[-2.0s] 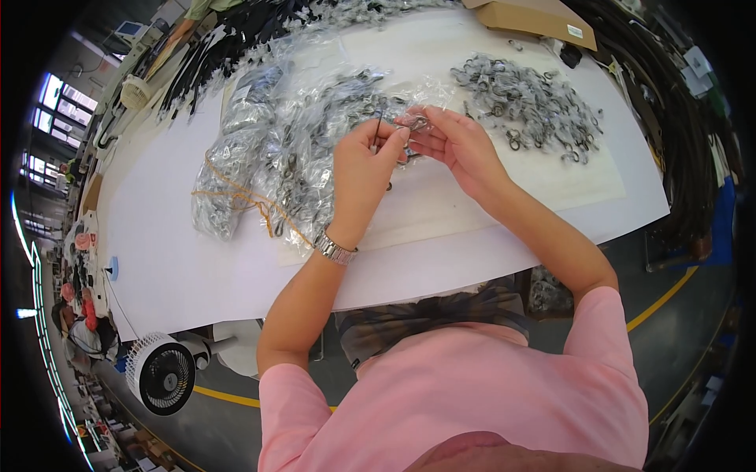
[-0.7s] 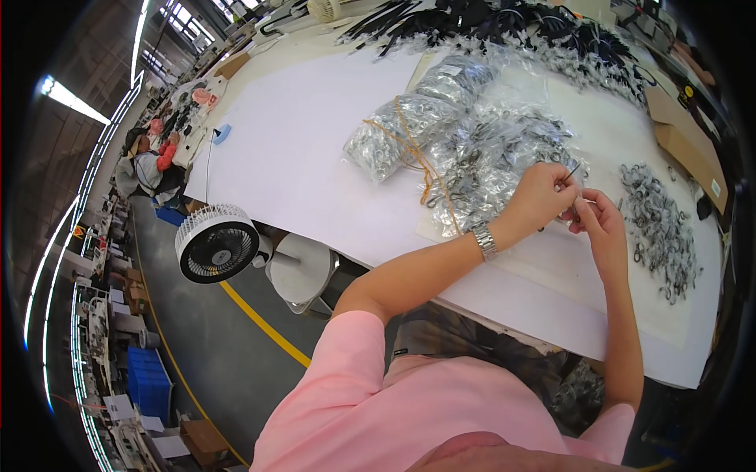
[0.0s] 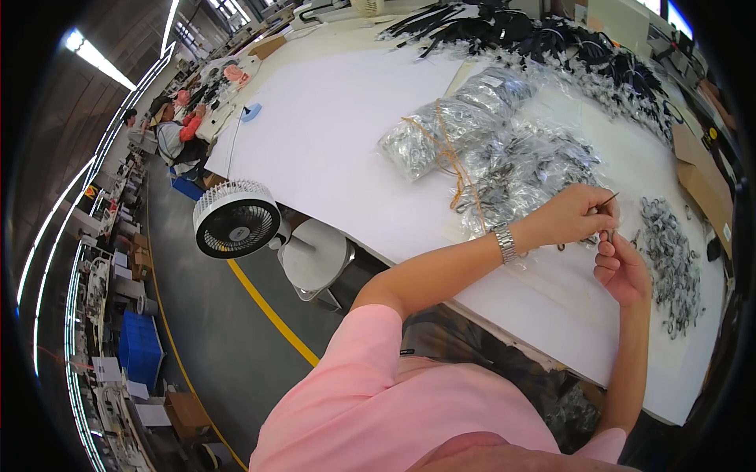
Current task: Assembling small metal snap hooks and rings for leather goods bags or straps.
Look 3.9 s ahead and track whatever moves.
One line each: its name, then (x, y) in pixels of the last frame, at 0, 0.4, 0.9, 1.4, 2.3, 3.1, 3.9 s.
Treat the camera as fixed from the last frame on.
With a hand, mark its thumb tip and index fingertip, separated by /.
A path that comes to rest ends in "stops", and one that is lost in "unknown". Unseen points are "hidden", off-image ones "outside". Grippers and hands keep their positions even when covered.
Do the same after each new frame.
thread snips with yellow handle: (600, 205) (606, 211) (615, 225) (607, 208) hidden (595, 205) (588, 202)
left hand: (615, 226)/(610, 229) (607, 224)/(603, 218) (614, 238)/(618, 230) (615, 223)/(609, 223) (603, 225)/(612, 225) (602, 205)/(598, 211) (603, 219)/(595, 221)
right hand: (619, 234)/(609, 236) (611, 231)/(604, 233) (620, 239)/(613, 247) (622, 238)/(613, 241) (606, 230)/(600, 220) (602, 252)/(606, 249) (609, 226)/(597, 230)

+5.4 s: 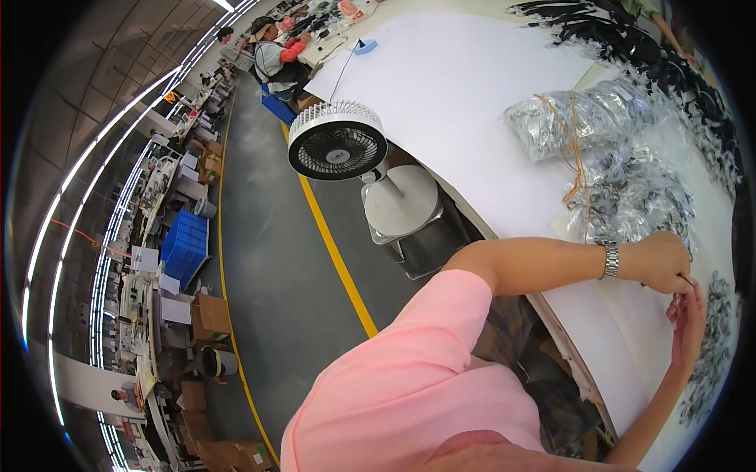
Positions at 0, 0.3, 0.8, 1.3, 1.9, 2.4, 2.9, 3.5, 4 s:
thread snips with yellow handle: (682, 277) (688, 269) (686, 283) (688, 268) (689, 270) (687, 260) (676, 272) (673, 263) (670, 258)
metal snap hook with plastic wrap: (683, 295) (687, 294) (684, 298) (681, 287) (702, 281) (687, 286) (684, 276) (683, 269) (682, 268)
left hand: (683, 287)/(666, 281) (686, 285)/(667, 288) (682, 292)/(669, 291) (682, 274)/(677, 270) (689, 288)/(679, 279) (685, 275)/(678, 277) (683, 290)/(679, 295) (683, 287)/(675, 292) (680, 280)/(674, 286)
right hand: (690, 284)/(683, 276) (694, 284)/(689, 284) (689, 291)/(682, 284) (686, 286)/(680, 286) (706, 284)/(701, 277) (700, 279)/(695, 268) (697, 270)/(684, 257) (693, 272)/(680, 261) (692, 271)/(679, 265)

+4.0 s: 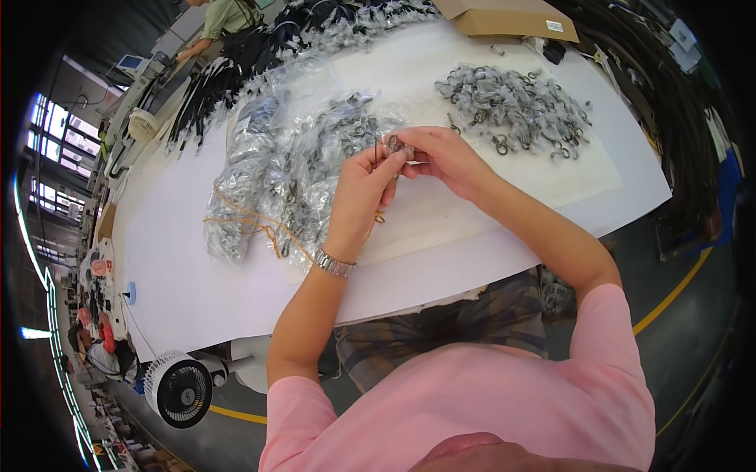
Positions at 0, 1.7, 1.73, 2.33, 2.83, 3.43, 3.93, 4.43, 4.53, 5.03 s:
metal snap hook with plastic wrap: (395, 145) (396, 147) (396, 147) (395, 145) (406, 156) (399, 159) (412, 167) (394, 164) (390, 162) (393, 147)
left hand: (403, 154)/(408, 162) (391, 153)/(384, 159) (393, 155)/(386, 163) (395, 152)/(393, 161) (391, 145)/(396, 145) (393, 148)/(390, 155) (399, 159)/(392, 162) (391, 155)/(389, 158) (385, 153)/(385, 155) (368, 143)/(370, 131)
right hand: (404, 131)/(393, 147) (412, 127)/(394, 141) (413, 125)/(394, 139) (404, 133)/(386, 146) (405, 140)/(398, 159) (397, 160)/(406, 169) (413, 156)/(404, 174) (393, 163)/(396, 176) (392, 165)/(395, 178) (400, 145)/(402, 160)

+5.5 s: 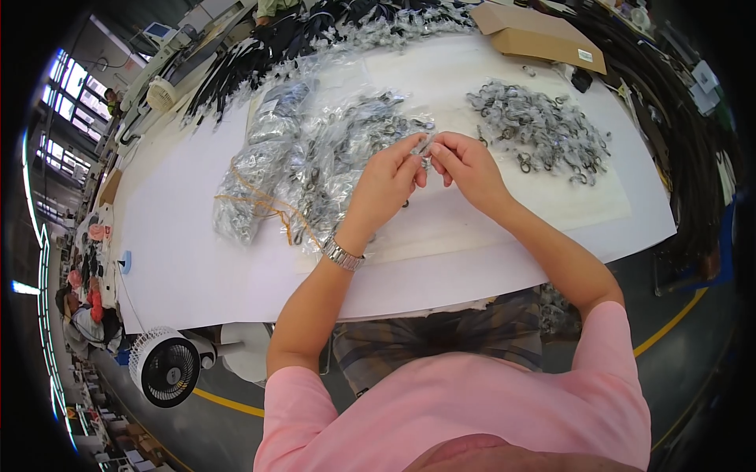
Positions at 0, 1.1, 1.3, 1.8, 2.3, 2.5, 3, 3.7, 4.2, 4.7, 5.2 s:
thread snips with yellow handle: hidden (407, 159) (404, 149) (378, 144) (382, 149) (381, 145) (404, 158) (395, 149) (380, 144) (379, 148) (394, 153)
metal snap hook with plastic wrap: (425, 146) (443, 103) stops
metal snap hook with plastic wrap: hidden (427, 155) (435, 150) (410, 152) (418, 156) (424, 142) (429, 151) (418, 146) (421, 148) (409, 138) (424, 137)
left hand: (418, 158)/(427, 139) (420, 161)/(414, 144) (421, 155)/(416, 157) (405, 144)/(406, 153) (411, 145)/(409, 154) (409, 144)/(410, 154) (430, 159)/(436, 167) (421, 149)/(428, 151) (410, 143)/(416, 148) (409, 142)/(411, 131) (420, 143)/(412, 127)
right hand: (434, 146)/(434, 162) (435, 149)/(437, 153) (440, 132)/(439, 139) (423, 143)/(420, 145) (428, 149)/(429, 149) (432, 137)/(433, 141) (439, 141)/(442, 147) (436, 132)/(424, 141) (458, 118)/(439, 124) (452, 119)/(434, 126) (446, 129)/(427, 131)

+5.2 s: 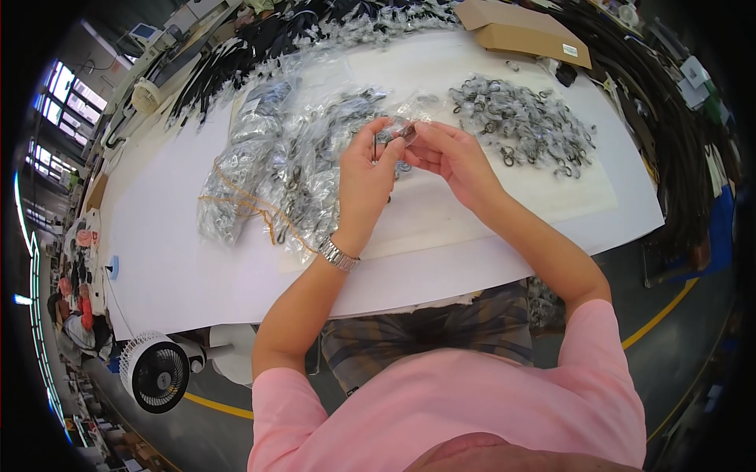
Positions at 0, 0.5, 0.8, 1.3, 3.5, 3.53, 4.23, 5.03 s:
thread snips with yellow handle: (374, 150) (417, 138) (388, 132) (371, 152) (368, 128) (374, 125) (382, 122) (412, 120)
metal snap hook with plastic wrap: (404, 133) (444, 126) (421, 142) (412, 154) hidden hidden hidden hidden
metal snap hook with plastic wrap: hidden hidden hidden hidden hidden hidden (416, 147) (434, 133)
left hand: (400, 140)/(393, 123) (420, 134)/(420, 121) (410, 138)/(412, 146) (404, 145)/(405, 143) (378, 120)/(392, 126) (383, 119)/(397, 126) (387, 126)/(397, 129) (417, 134)/(411, 134)
right hand: (426, 124)/(408, 127) (449, 111)/(433, 116) (433, 131)/(422, 139) (418, 140)/(409, 159) (409, 173)/(402, 153) (413, 171)/(404, 147) (421, 147)/(421, 141) (438, 134)/(430, 132)

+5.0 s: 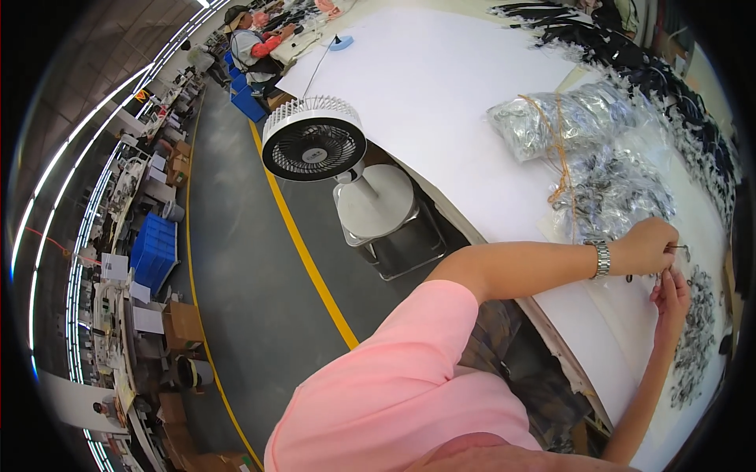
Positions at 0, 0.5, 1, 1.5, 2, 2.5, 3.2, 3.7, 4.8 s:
thread snips with yellow handle: (673, 248) (654, 213) (651, 221) (649, 228) (655, 247) (653, 234) (653, 243) (649, 218) (650, 234)
metal snap hook with plastic wrap: (669, 268) (651, 260) (664, 257) (663, 252) (663, 266) (662, 246) (661, 248) (664, 236) (665, 249)
left hand: (667, 258)/(664, 253) (667, 228)/(661, 227) (660, 237)/(653, 245) (663, 243)/(657, 249) (662, 267)/(657, 273) (662, 252)/(659, 259) (660, 260)/(659, 254) (666, 240)/(661, 247) (663, 251)/(666, 240)
right hand: (666, 269)/(662, 262) (652, 263)/(649, 267) (662, 258)/(660, 252) (677, 242)/(667, 242) (674, 261)/(667, 260) (672, 251)/(660, 242) (671, 255)/(661, 242) (680, 258)/(671, 246) (676, 258)/(665, 244)

